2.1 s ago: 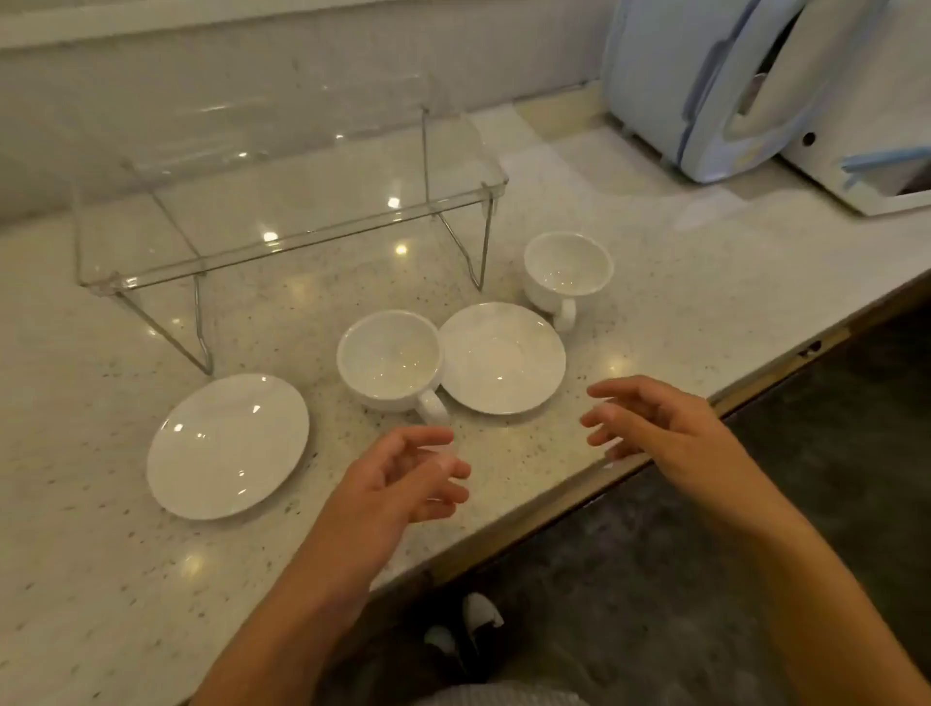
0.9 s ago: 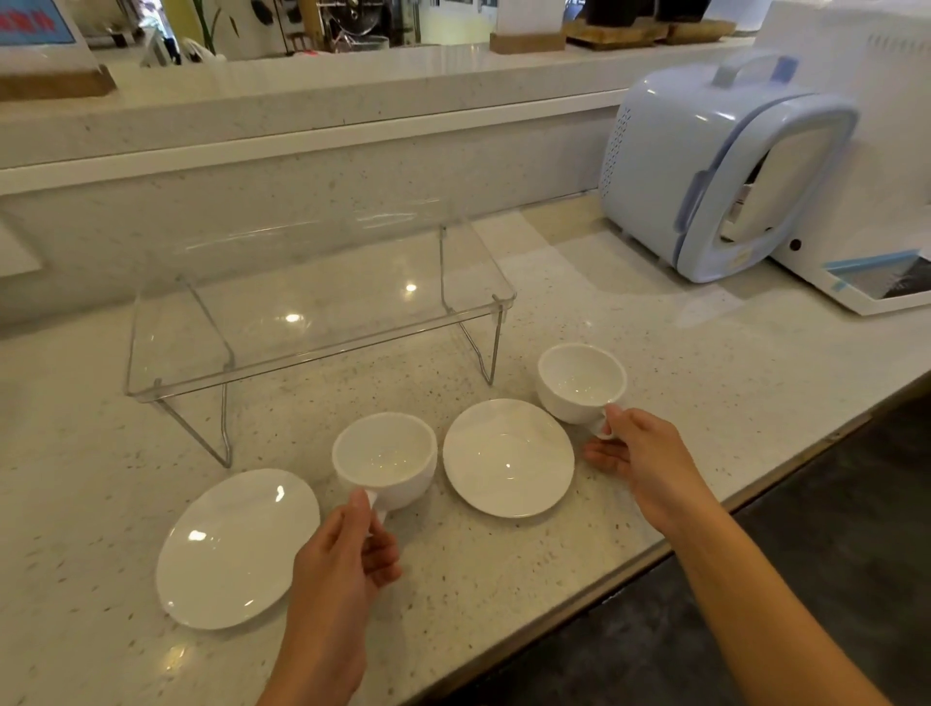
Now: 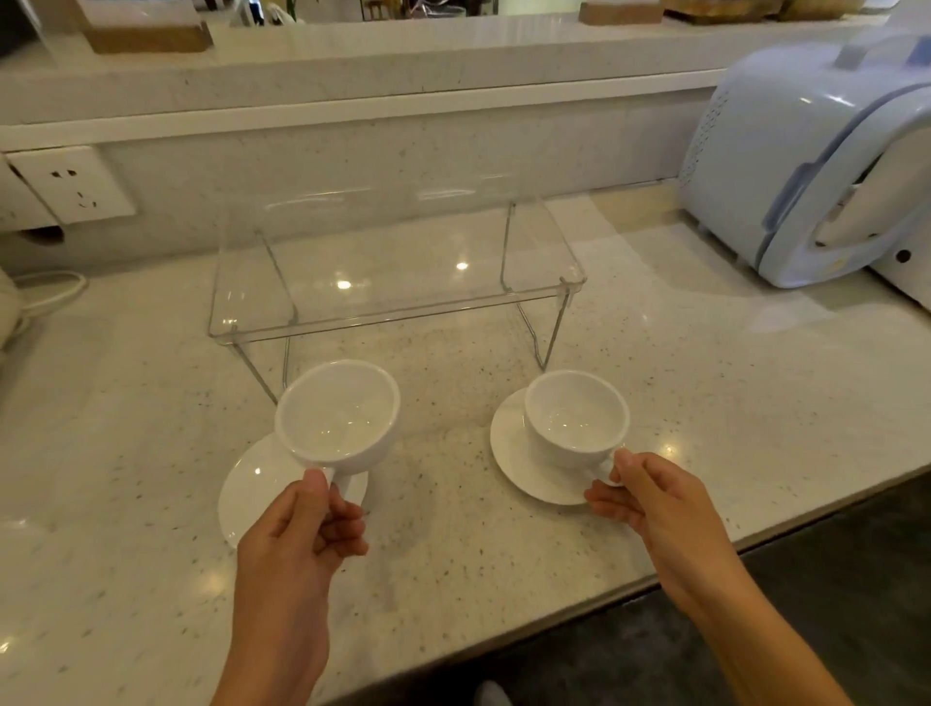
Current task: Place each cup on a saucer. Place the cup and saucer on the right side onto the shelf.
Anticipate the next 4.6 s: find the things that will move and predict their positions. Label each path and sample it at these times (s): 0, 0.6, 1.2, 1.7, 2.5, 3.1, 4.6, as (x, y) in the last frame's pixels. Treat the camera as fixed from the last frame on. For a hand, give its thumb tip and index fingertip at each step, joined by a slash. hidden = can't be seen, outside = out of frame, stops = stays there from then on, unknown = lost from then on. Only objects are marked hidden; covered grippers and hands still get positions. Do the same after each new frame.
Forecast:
white cup: (337, 418) (285, 441) (268, 479) (278, 471) stops
white cup: (575, 419) (566, 423) (564, 422) (563, 422) (564, 422) (565, 421) (339, 211)
white saucer: (551, 447) (551, 447) (551, 447) (551, 447) (551, 447) (559, 447) (333, 251)
left hand: (313, 467)/(349, 497) (268, 496)/(312, 517) (253, 524)/(293, 545) (252, 522)/(264, 543) (502, 417)/(471, 413) (521, 412)/(514, 436) (275, 197)/(282, 213)
right hand: (617, 450)/(598, 475) (598, 450)/(587, 468) (593, 450)/(579, 477) (597, 456)/(580, 485) (633, 418)/(622, 427) (618, 406)/(603, 418) (392, 190)/(383, 213)

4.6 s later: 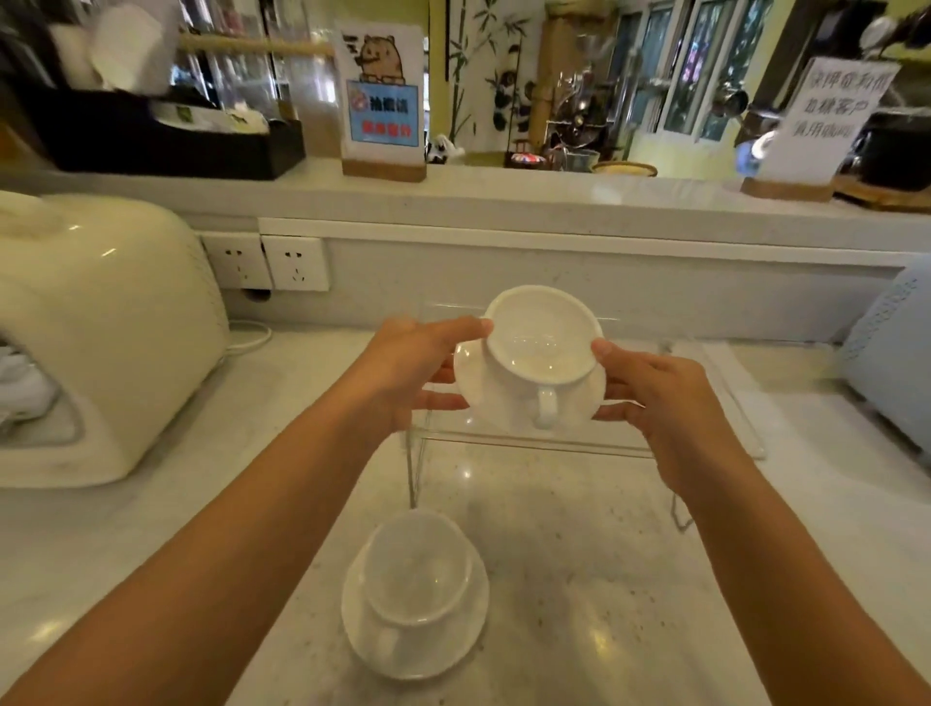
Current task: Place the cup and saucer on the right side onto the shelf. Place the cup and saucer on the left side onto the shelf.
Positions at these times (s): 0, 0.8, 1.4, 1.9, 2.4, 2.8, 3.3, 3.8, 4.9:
white cup: (417, 569) (417, 569) (417, 569) (417, 569) (416, 573) (445, 576) (593, 462) (667, 354) (638, 351)
white cup: (541, 345) (500, 338) stops
white saucer: (416, 603) (416, 603) (416, 603) (416, 603) (415, 604) (439, 595) (570, 480) (650, 382) (637, 383)
white saucer: (529, 380) (496, 367) stops
left hand: (492, 325)/(489, 336) (457, 311)/(448, 342) (439, 318)/(401, 293) (364, 525)/(329, 502) (380, 573)/(377, 583) (407, 601)/(390, 577) (546, 475)/(512, 440) (641, 347)/(609, 372) (618, 330)/(581, 352)
right hand: (596, 338)/(576, 353) (542, 320)/(542, 361) (587, 332)/(575, 346) (502, 527)/(498, 538) (463, 565)/(453, 580) (502, 572)/(487, 560) (684, 484)/(643, 465) (728, 346)/(703, 370) (680, 337)/(682, 363)

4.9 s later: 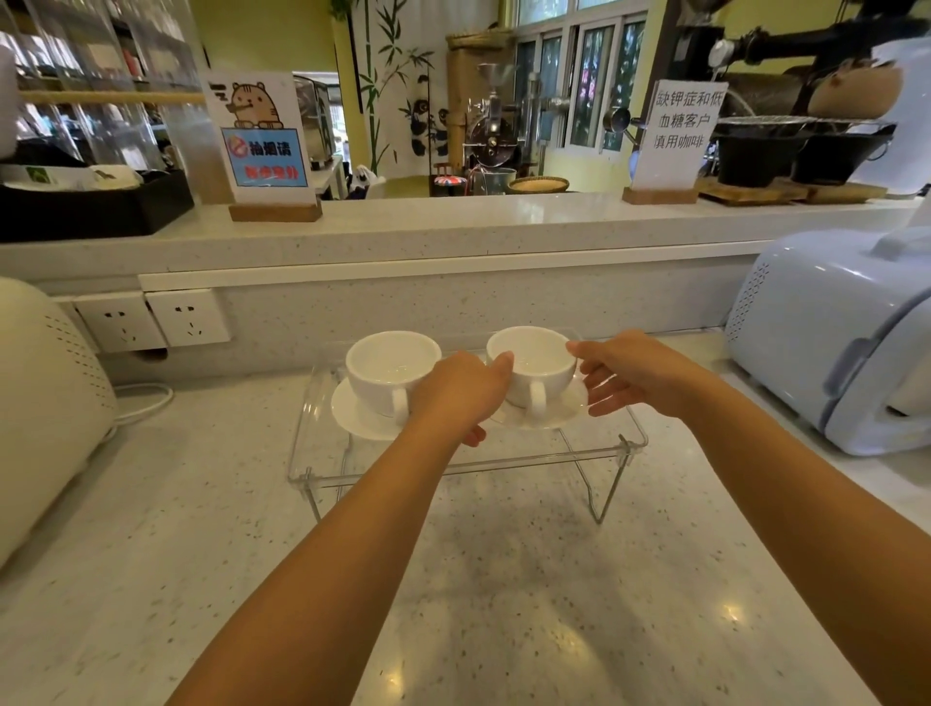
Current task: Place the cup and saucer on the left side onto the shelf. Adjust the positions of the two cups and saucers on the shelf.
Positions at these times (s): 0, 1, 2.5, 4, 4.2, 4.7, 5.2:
left hand: (505, 349)/(480, 373) (398, 606)/(356, 542) (395, 607)/(358, 542) (389, 623)/(360, 550) (392, 615)/(362, 547) (389, 619)/(362, 548) (394, 611)/(367, 561)
right hand: (563, 348)/(573, 370) (471, 384)/(469, 376) (417, 416)/(417, 398) (562, 406)/(577, 398) (575, 391)/(587, 387) (566, 406)/(582, 389) (594, 402)/(612, 394)

